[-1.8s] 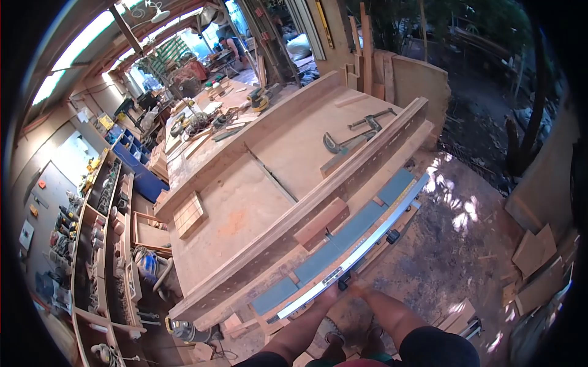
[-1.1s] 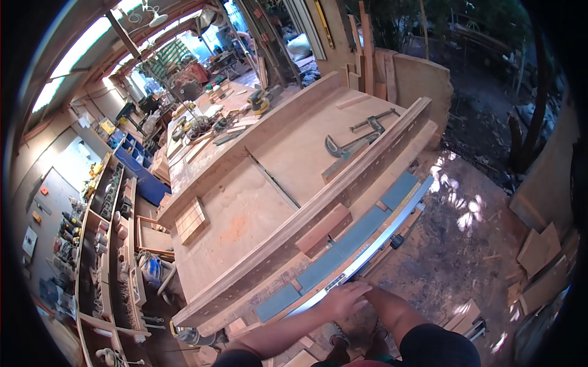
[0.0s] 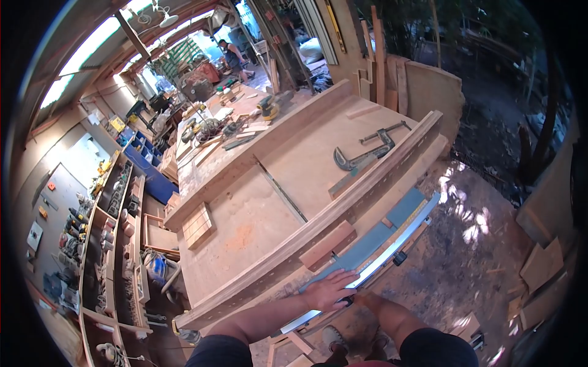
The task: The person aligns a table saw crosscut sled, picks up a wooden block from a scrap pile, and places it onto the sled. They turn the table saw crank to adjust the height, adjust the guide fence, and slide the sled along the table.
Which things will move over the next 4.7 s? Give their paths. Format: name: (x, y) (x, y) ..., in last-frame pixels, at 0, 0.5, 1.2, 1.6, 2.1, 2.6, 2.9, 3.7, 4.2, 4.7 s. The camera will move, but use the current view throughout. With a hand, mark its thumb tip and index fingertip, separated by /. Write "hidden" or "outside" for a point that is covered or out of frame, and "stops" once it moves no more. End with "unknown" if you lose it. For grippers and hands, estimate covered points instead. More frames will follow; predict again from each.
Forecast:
left hand: (346, 303)/(354, 291) (345, 300)/(354, 292) (345, 299)/(354, 291) (345, 298)/(355, 291) (345, 300)/(355, 290) (347, 295)/(352, 290) (346, 294)/(353, 290) (345, 295)/(353, 290) (343, 296)/(353, 291) (386, 306)/(386, 291)

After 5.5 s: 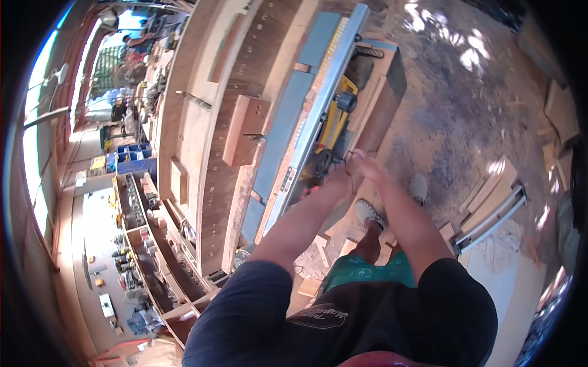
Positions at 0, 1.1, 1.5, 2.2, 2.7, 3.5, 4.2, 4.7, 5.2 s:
wooden crosscut sled: (200, 102) (200, 102) (200, 102) (207, 115) (210, 120) (197, 124) (216, 114) stops
left hand: (352, 192)/(348, 173) (293, 232)/(291, 217) (262, 210)/(249, 198) (192, 180)/(207, 191) (198, 196)/(212, 205) (193, 202)/(197, 206) (204, 200)/(208, 200) (343, 148)/(343, 154) (343, 152)/(346, 159)
right hand: (352, 158)/(352, 157) (351, 180)/(357, 162) (444, 173)/(448, 152) (251, 52)/(215, 38) (262, 48)/(232, 35) (247, 52)/(206, 50) (250, 53)/(218, 43) (252, 54)/(216, 45) (249, 53)/(210, 45)

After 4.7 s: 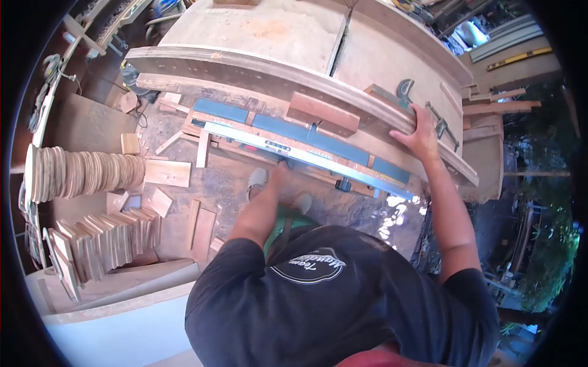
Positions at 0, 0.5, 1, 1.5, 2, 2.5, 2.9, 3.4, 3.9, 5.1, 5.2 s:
wooden crosscut sled: (335, 53) (336, 54) (337, 53) (338, 53) (338, 53) (340, 51) (338, 53) (332, 69) (327, 74) (346, 76) (345, 75)
left hand: (295, 169)/(288, 167) (292, 171)/(284, 169) (292, 185)/(289, 178) (277, 166)/(278, 161) (280, 171)/(282, 169) (290, 182)/(281, 179) (280, 38)/(270, 37) (269, 63)/(249, 75) (262, 87)/(247, 89) stops
right hand: (394, 132)/(413, 104) (397, 132)/(416, 101) (394, 135)/(412, 105) (396, 134)/(415, 105) (393, 137)/(412, 106) (396, 135)/(414, 104) (394, 136)/(413, 104) (392, 153)/(411, 121) (389, 168)/(410, 135) (404, 155)/(397, 134) (402, 152)/(393, 132)

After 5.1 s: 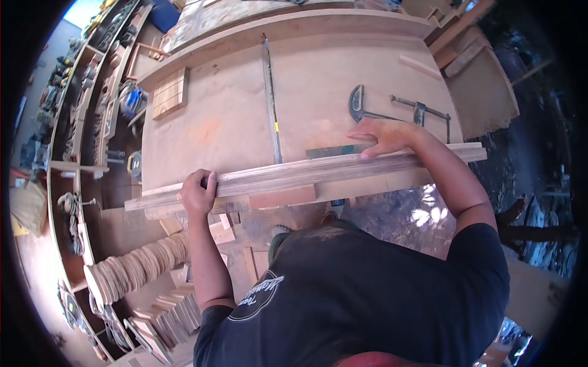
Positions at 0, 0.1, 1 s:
wooden crosscut sled: (276, 116) (276, 114) (252, 101)
right hand: (363, 158)/(351, 137) (360, 156)/(348, 137) (372, 168)/(389, 140)

